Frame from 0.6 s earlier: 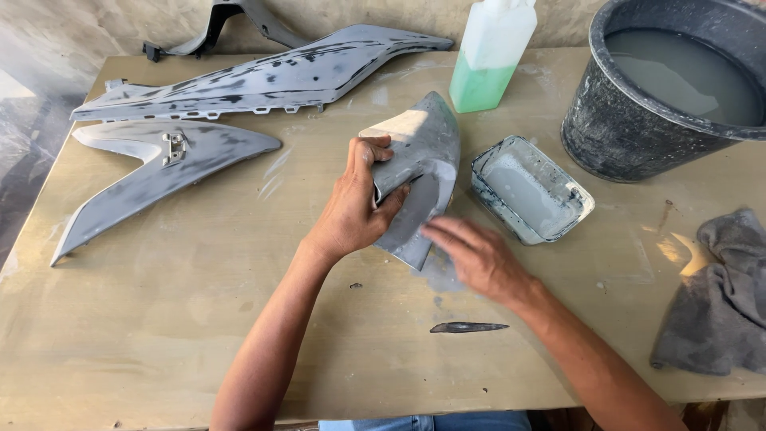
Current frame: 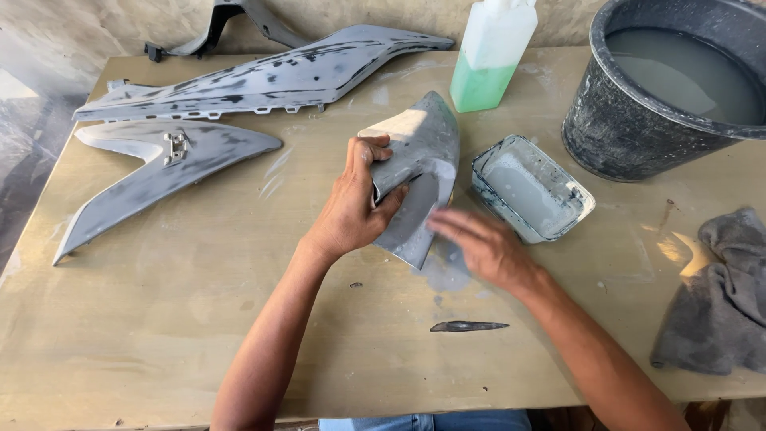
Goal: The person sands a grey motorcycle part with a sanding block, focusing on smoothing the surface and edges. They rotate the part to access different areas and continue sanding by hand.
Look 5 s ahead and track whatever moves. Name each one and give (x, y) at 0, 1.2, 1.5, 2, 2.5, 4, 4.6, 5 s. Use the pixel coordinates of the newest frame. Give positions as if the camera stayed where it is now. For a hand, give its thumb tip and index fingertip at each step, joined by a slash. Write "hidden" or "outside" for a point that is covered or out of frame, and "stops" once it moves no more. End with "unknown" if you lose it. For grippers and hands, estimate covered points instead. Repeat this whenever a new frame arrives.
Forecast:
grey curved motorcycle fender part: (415, 168) (415, 167) (415, 166) (416, 166) (416, 165) (411, 162) (397, 143) (390, 143)
small piece of sandpaper: hidden (435, 223) (438, 210) (422, 238) (421, 231) (437, 216) (433, 219) (438, 206)
left hand: (405, 189)/(386, 158) (404, 189)/(385, 159) (403, 188)/(383, 157) (404, 189)/(385, 157) (404, 188)/(385, 157) (411, 205)/(387, 176) (403, 231)/(371, 215) (414, 249)/(369, 218)
right hand: (459, 233)/(429, 223) (444, 247)/(429, 241) (450, 229)/(431, 219) (441, 259)/(418, 250) (439, 250)/(419, 245) (452, 234)/(431, 223) (435, 226)/(430, 218) (441, 209)/(450, 189)

